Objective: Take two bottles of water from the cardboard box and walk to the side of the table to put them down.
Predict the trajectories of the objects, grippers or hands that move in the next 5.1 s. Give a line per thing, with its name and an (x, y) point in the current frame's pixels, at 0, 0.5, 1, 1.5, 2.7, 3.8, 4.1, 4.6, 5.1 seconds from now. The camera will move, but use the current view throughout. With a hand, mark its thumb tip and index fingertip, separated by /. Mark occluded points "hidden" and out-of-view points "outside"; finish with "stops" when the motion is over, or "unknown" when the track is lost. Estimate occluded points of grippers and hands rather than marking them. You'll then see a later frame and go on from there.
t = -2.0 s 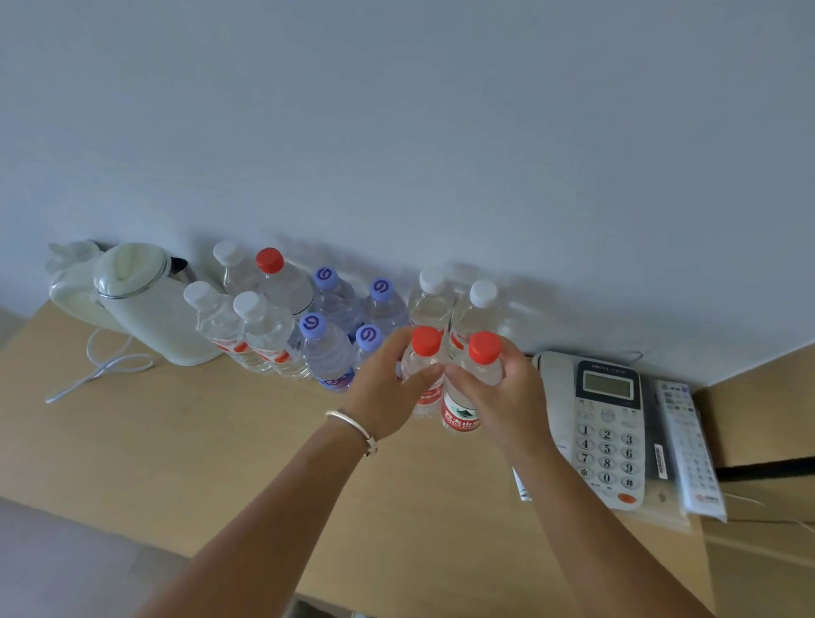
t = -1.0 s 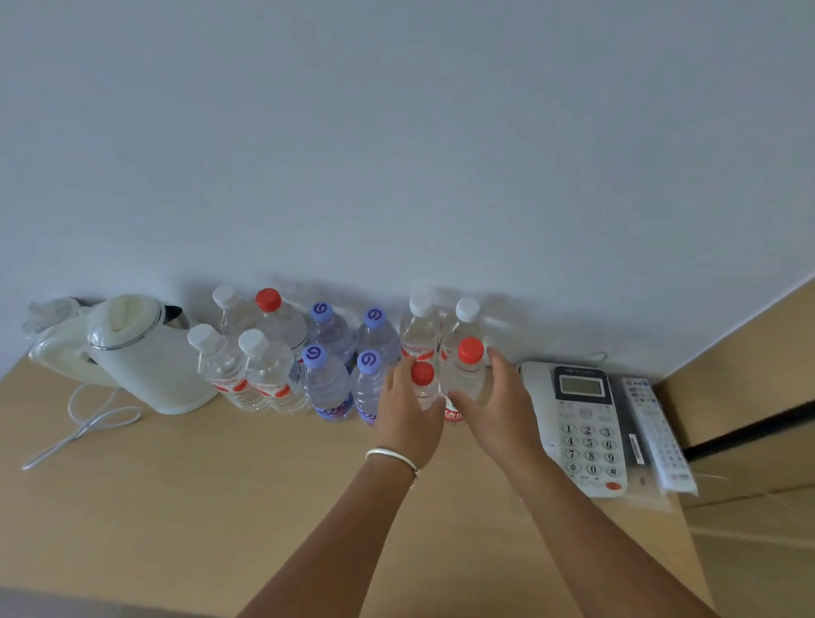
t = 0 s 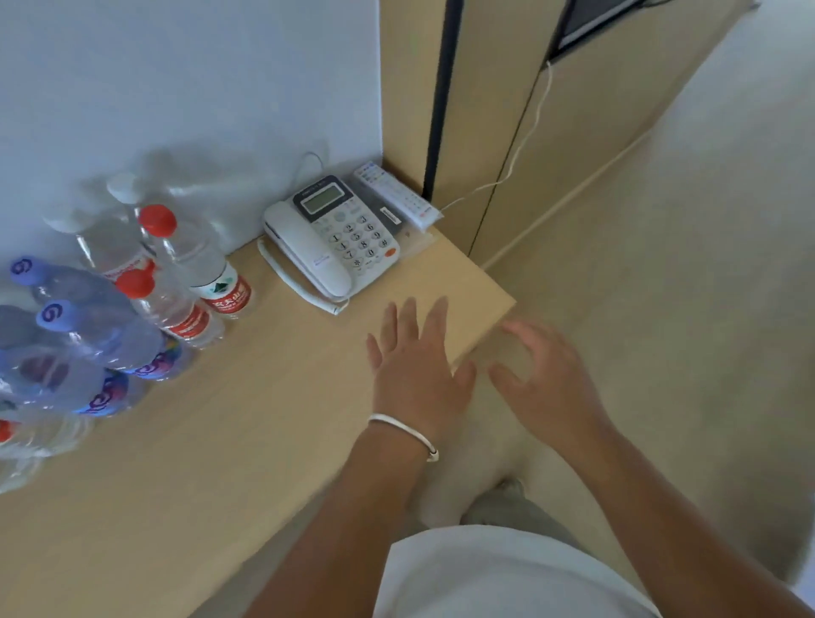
left hand: (470, 354)/(440, 290) (752, 439)/(737, 368) outside outside outside outside outside outside outside
right hand: (489, 365)/(497, 325) (763, 443)/(773, 406) outside outside outside outside outside outside outside

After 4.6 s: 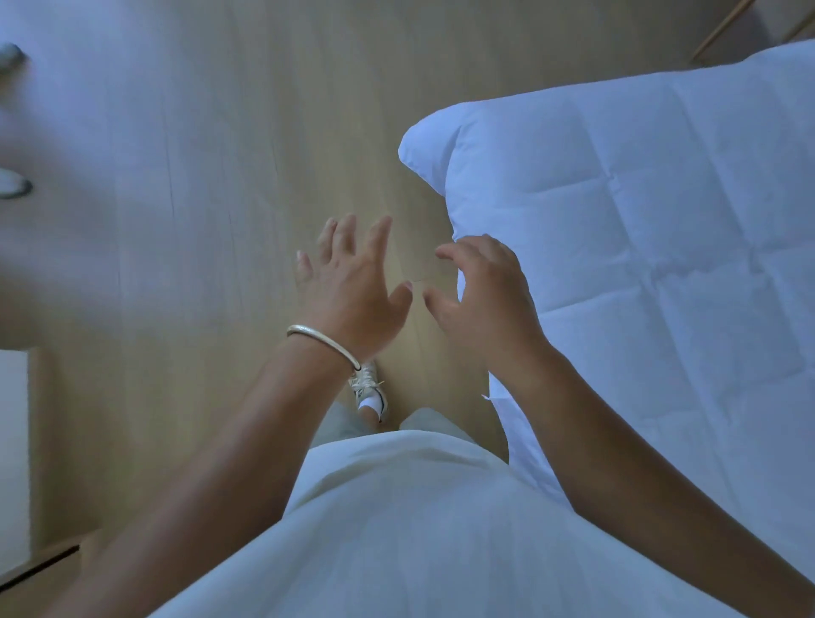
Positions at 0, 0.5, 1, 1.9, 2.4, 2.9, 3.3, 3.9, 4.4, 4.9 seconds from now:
left hand: (407, 275)/(379, 208) (345, 83)/(324, 23) outside outside outside outside outside outside outside outside
right hand: (425, 289)/(438, 254) (372, 99)/(385, 72) outside outside outside outside outside outside outside outside

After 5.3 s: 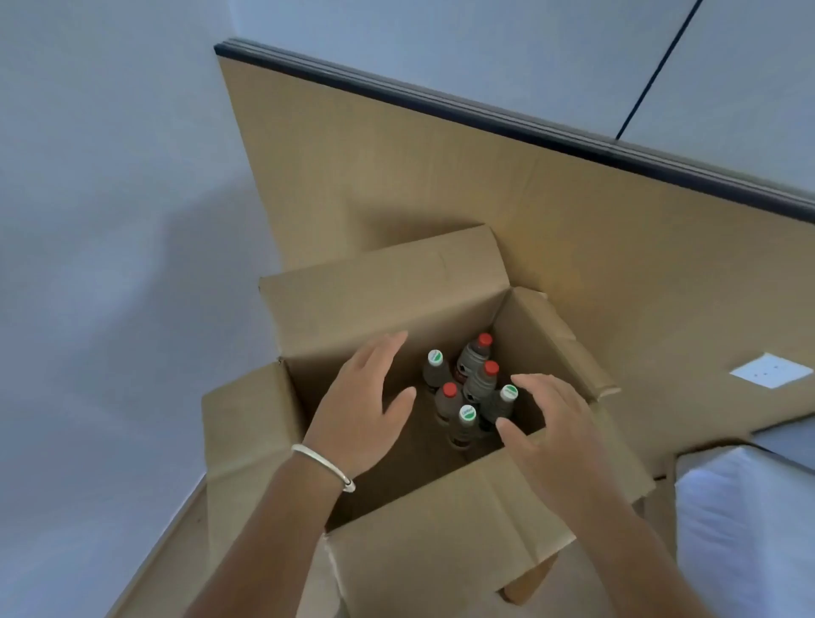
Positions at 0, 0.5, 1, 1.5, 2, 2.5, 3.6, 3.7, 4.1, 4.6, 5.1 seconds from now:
red-capped water bottle with red and white label: (447, 404) (447, 404) (447, 399) (451, 402) (435, 401) (426, 352) (594, 452) (620, 487) outside hidden hidden
white-capped water bottle with green label: (463, 428) (463, 428) (459, 419) (460, 430) (456, 417) (454, 379) (681, 410) (679, 432) outside hidden hidden
left hand: (410, 384)/(404, 327) (436, 389)/(437, 356) (447, 409)/(446, 379) (449, 408)/(451, 382) (441, 406)/(439, 385) (436, 337)/(439, 330) (537, 320)/(570, 360) (579, 363)/(594, 381) (509, 569)/(487, 550) unknown
right hand: (501, 425)/(506, 382) (457, 410)/(463, 377) (461, 425)/(451, 398) (465, 430)/(447, 408) (453, 423)/(446, 398) (455, 361)/(456, 356) (615, 288)/(619, 303) (619, 305)/(607, 321) (542, 506)/(545, 523) unknown

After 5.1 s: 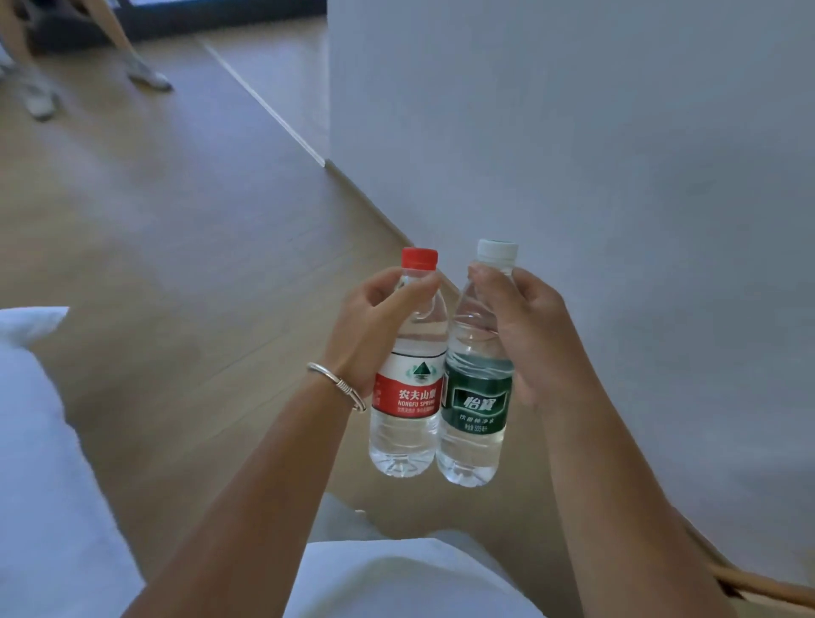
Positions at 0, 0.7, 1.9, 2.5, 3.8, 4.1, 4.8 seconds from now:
red-capped water bottle with red and white label: (409, 367) (84, 254) outside outside outside outside hidden
white-capped water bottle with green label: (478, 367) (143, 221) outside outside outside outside hidden
left hand: (435, 282)/(437, 296) (35, 171)/(62, 188) outside outside outside outside unknown
right hand: (470, 265)/(463, 282) (59, 148)/(72, 162) outside outside outside outside unknown

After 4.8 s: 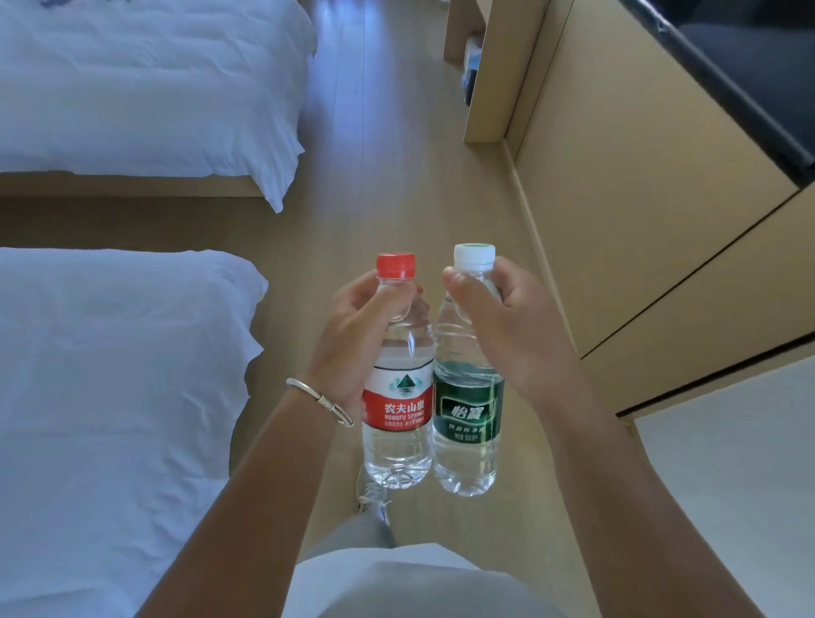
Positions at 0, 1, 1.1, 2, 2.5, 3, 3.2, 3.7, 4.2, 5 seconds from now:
red-capped water bottle with red and white label: (399, 373) (423, 70) (431, 56) outside outside outside outside outside outside outside
white-capped water bottle with green label: (469, 373) (460, 68) (467, 53) outside outside outside outside outside outside outside
left hand: (412, 288)/(421, 298) (429, 23)/(432, 32) (437, 10)/(439, 20) outside outside outside outside outside outside outside
right hand: (450, 267)/(454, 293) (448, 10)/(447, 25) outside/(453, 11) outside outside outside outside outside outside outside

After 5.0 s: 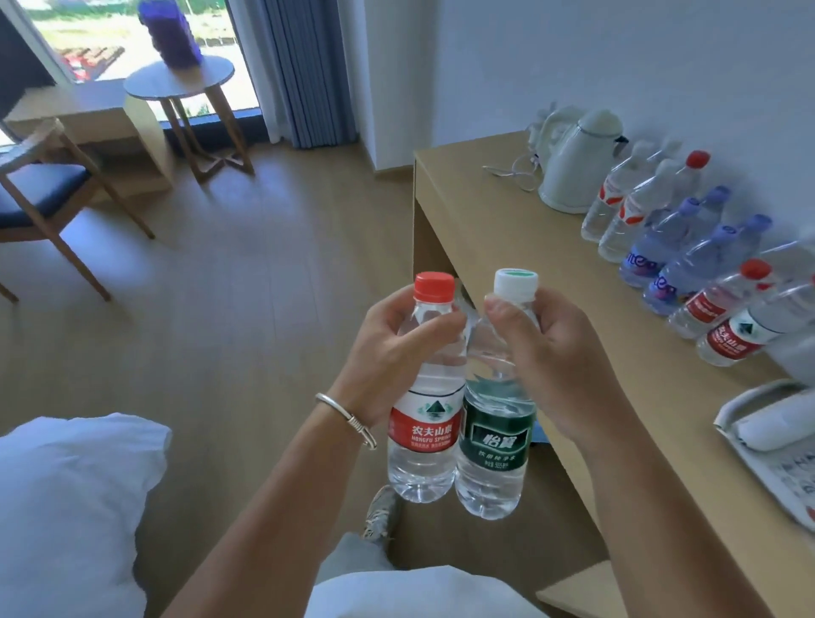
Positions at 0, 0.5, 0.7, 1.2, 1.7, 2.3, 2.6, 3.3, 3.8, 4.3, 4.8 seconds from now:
red-capped water bottle with red and white label: (427, 391) (483, 239) (546, 226) (653, 202) (606, 165) (591, 160) (593, 160) (599, 154) (600, 154) (612, 163) hidden
white-capped water bottle with green label: (499, 398) (527, 227) (593, 213) (713, 189) (638, 156) (607, 143) (612, 154) (617, 155) (619, 157) (630, 178) hidden
left hand: (461, 319)/(461, 317) (529, 209)/(527, 218) (593, 207)/(591, 217) (686, 196)/(689, 197) (626, 169)/(631, 167) (605, 173)/(613, 170) (607, 178)/(616, 165) (612, 174)/(625, 162) (606, 182)/(620, 157) (682, 287)/(728, 252) outside
right hand: (492, 295)/(487, 308) (556, 204)/(555, 222) (618, 208)/(621, 223) (704, 192)/(712, 201) (639, 161)/(644, 170) (613, 174)/(621, 169) (622, 182)/(631, 182) (623, 183)/(639, 180) (619, 184)/(660, 187) (689, 304)/(734, 325) outside

